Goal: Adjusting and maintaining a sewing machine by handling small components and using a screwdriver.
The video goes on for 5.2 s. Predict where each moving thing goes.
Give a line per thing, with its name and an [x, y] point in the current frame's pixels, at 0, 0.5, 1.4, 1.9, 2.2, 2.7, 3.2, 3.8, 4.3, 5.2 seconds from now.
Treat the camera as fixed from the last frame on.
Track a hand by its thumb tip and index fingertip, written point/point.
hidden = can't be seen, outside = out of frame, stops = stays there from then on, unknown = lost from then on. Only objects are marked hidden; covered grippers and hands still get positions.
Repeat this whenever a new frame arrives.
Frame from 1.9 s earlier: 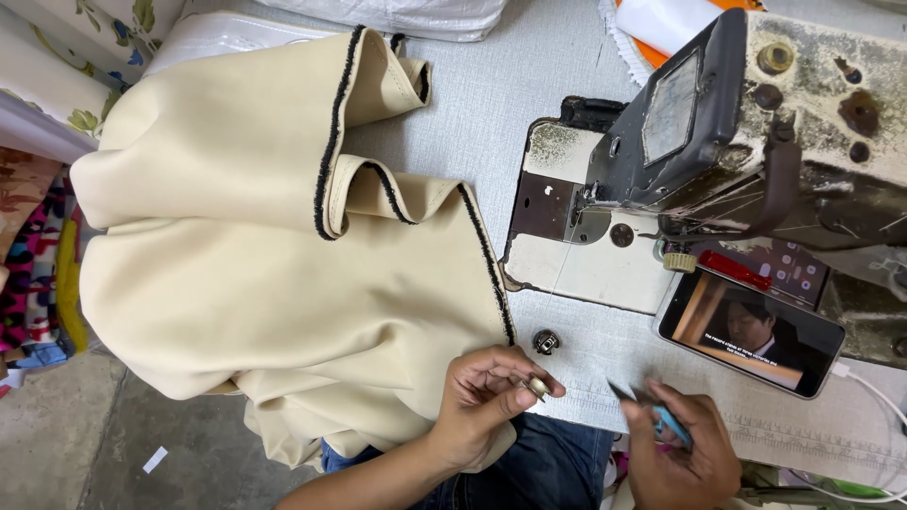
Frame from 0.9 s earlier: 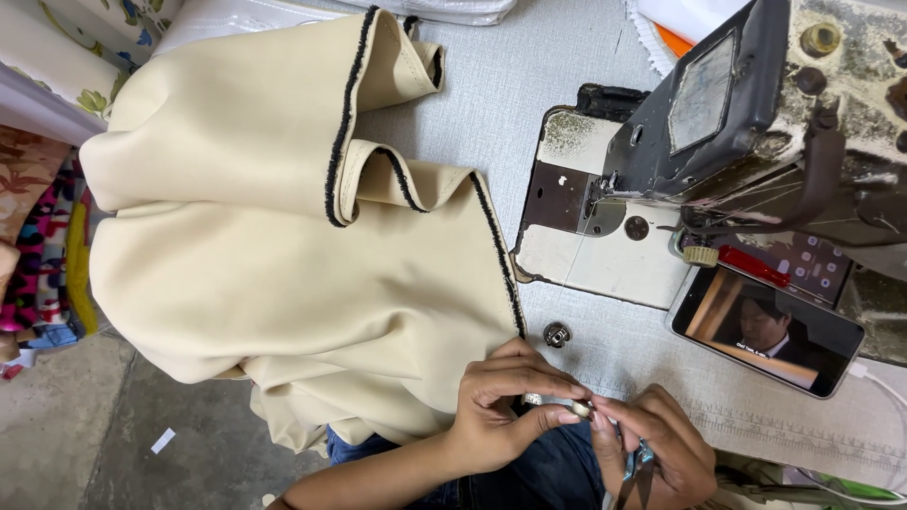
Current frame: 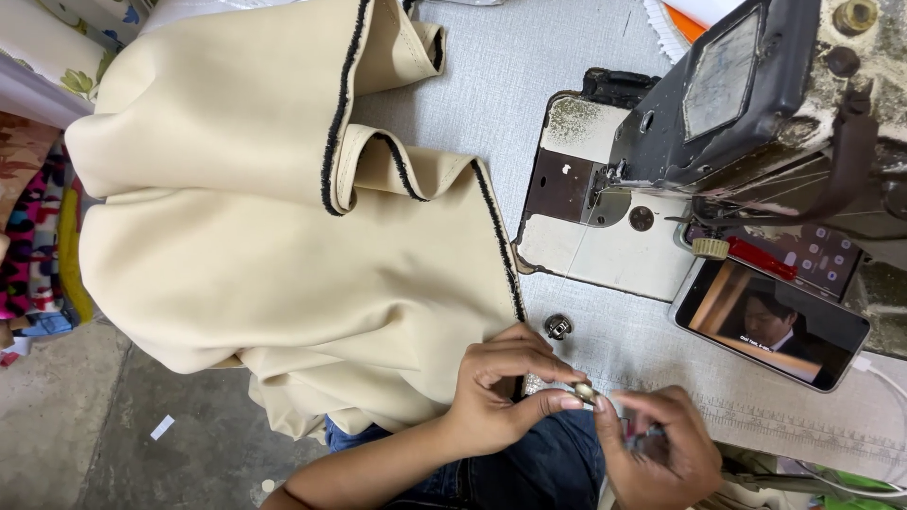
metal bobbin with cream thread: [585, 392] [577, 354] [578, 359] [577, 357] stops
blue thread snips: [645, 439] [645, 393] [616, 393] [621, 396] [617, 394] [616, 394] [616, 395] [610, 393] stops
left hand: [581, 404]/[580, 376] [574, 361]/[578, 340] [577, 366]/[578, 344] [575, 361]/[576, 339] stops
right hand: [600, 393]/[617, 386] [637, 402]/[645, 358] [608, 395]/[617, 361] [610, 398]/[619, 361] [611, 398]/[617, 360] [608, 395]/[614, 360] [605, 398]/[614, 359] [599, 396]/[612, 358] stops

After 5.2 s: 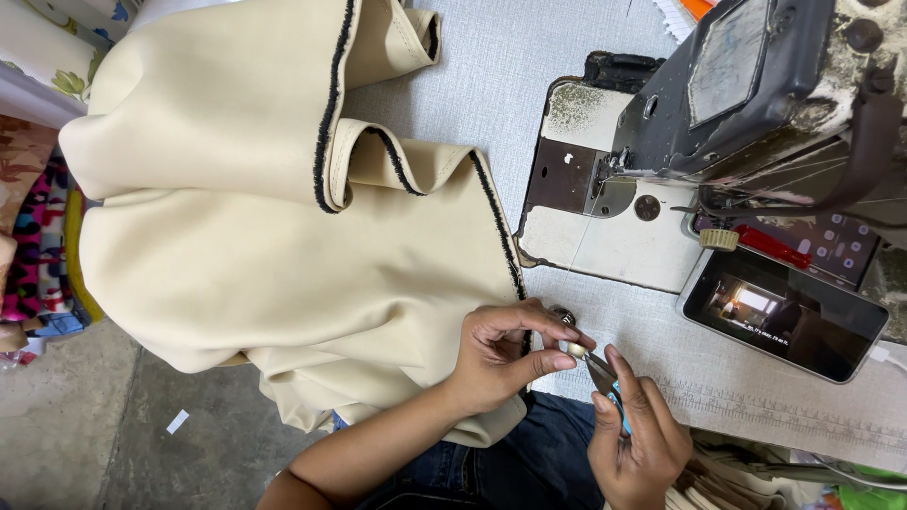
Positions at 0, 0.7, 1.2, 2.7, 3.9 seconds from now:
blue thread snips: [611, 391] [610, 393] [608, 396] [628, 331] [628, 331]
right hand: [600, 392]/[613, 354] [598, 395]/[610, 355] [600, 399]/[608, 364] [604, 363]/[615, 363] [599, 379]/[607, 382]

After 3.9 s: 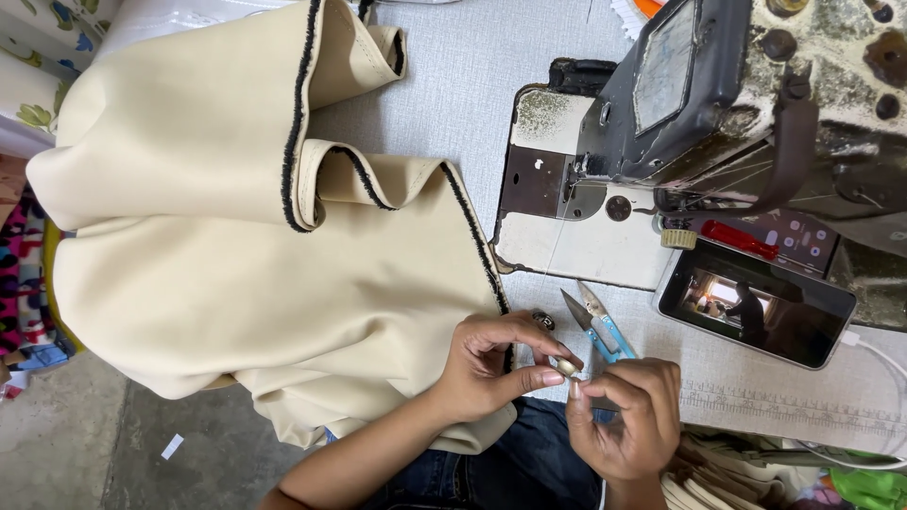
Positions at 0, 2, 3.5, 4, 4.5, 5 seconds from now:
right hand: [579, 381]/[587, 384] [643, 420]/[660, 409] [583, 360]/[591, 358] [588, 366]/[592, 361] stops

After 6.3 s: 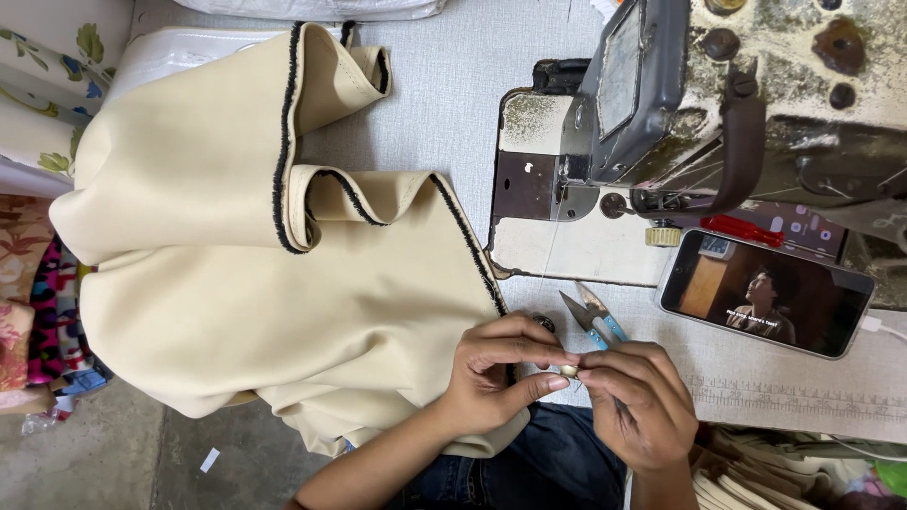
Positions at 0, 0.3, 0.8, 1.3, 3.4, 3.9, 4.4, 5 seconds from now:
metal bobbin with cream thread: [568, 370] [573, 370] [572, 376] [538, 352] [607, 250] stops
blue thread snips: [598, 323] [598, 323] [598, 323] [598, 323] [598, 323] [598, 323] [598, 323] [585, 368]
left hand: [569, 383]/[574, 355] [574, 385]/[576, 361] [564, 379]/[563, 358] [534, 358]/[539, 339] [544, 363]/[544, 330] [608, 247]/[622, 232] [563, 285]/[529, 264] [525, 270]/[532, 266]
right hand: [576, 376]/[586, 372] [593, 367]/[591, 374] [593, 375]/[587, 382] [724, 355]/[761, 338] unknown

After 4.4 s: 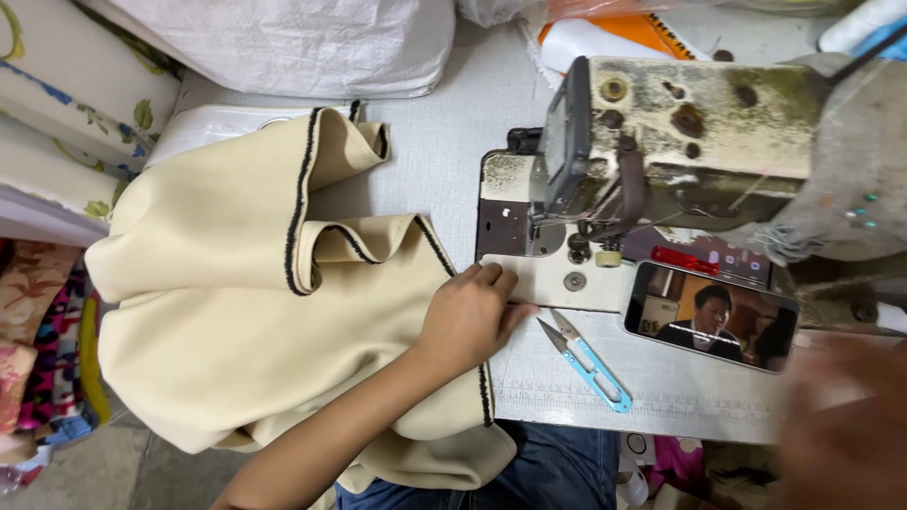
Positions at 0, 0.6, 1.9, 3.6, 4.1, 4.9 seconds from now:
blue thread snips: [587, 364] [564, 391] [586, 357] [657, 354] stops
cream fabric with black edging: [272, 306] [272, 306] [246, 321] [430, 320] stops
left hand: [539, 307]/[509, 290] [506, 296]/[512, 292] [429, 375]/[425, 292] outside unknown
right hand: [715, 371]/[715, 359] [547, 400]/[544, 355] [552, 369]/[582, 325] outside outside [573, 429]/[546, 420]

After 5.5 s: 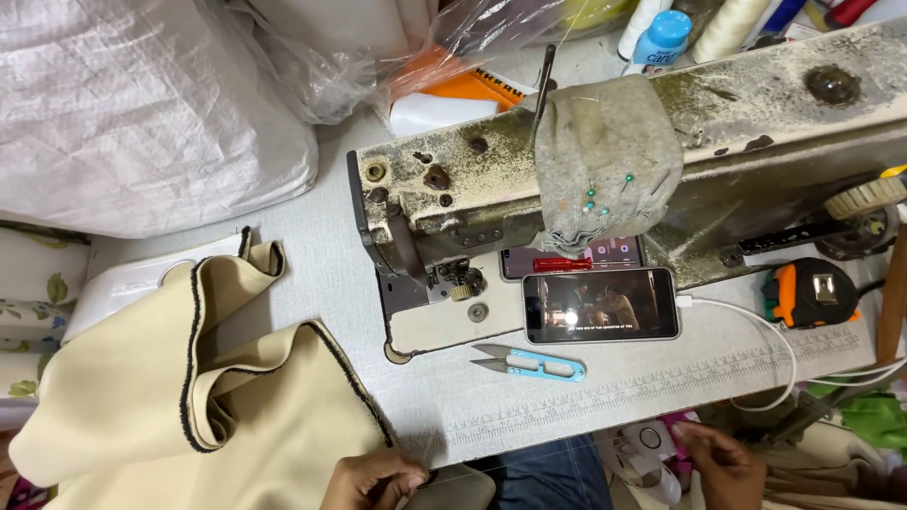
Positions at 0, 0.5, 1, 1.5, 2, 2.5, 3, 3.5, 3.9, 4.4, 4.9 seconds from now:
metal bobbin with cream thread: [478, 312] [478, 312] [478, 312] [500, 336] [535, 373] [558, 402] [546, 420] [539, 422] [538, 420] [542, 433] [547, 453]
left hand: [423, 474]/[423, 488] [410, 496]/[410, 494] [442, 344]/[461, 325] [449, 319]/[470, 302] [532, 375]/[541, 360] [556, 404]/[567, 394] [540, 418]/[558, 406] [546, 430]/[544, 406] [540, 428]/[540, 400] [547, 442]/[546, 417] [550, 458]/[553, 433]
right hand: [677, 431]/[680, 420] [719, 422]/[727, 413] [657, 433]/[651, 433] [622, 438]/[621, 433] [590, 423]/[590, 411] [589, 408]/[591, 402] [601, 384]/[610, 379] [556, 444]/[558, 447] [540, 426]/[543, 418] [589, 274]/[584, 263] [566, 249]/[548, 246]

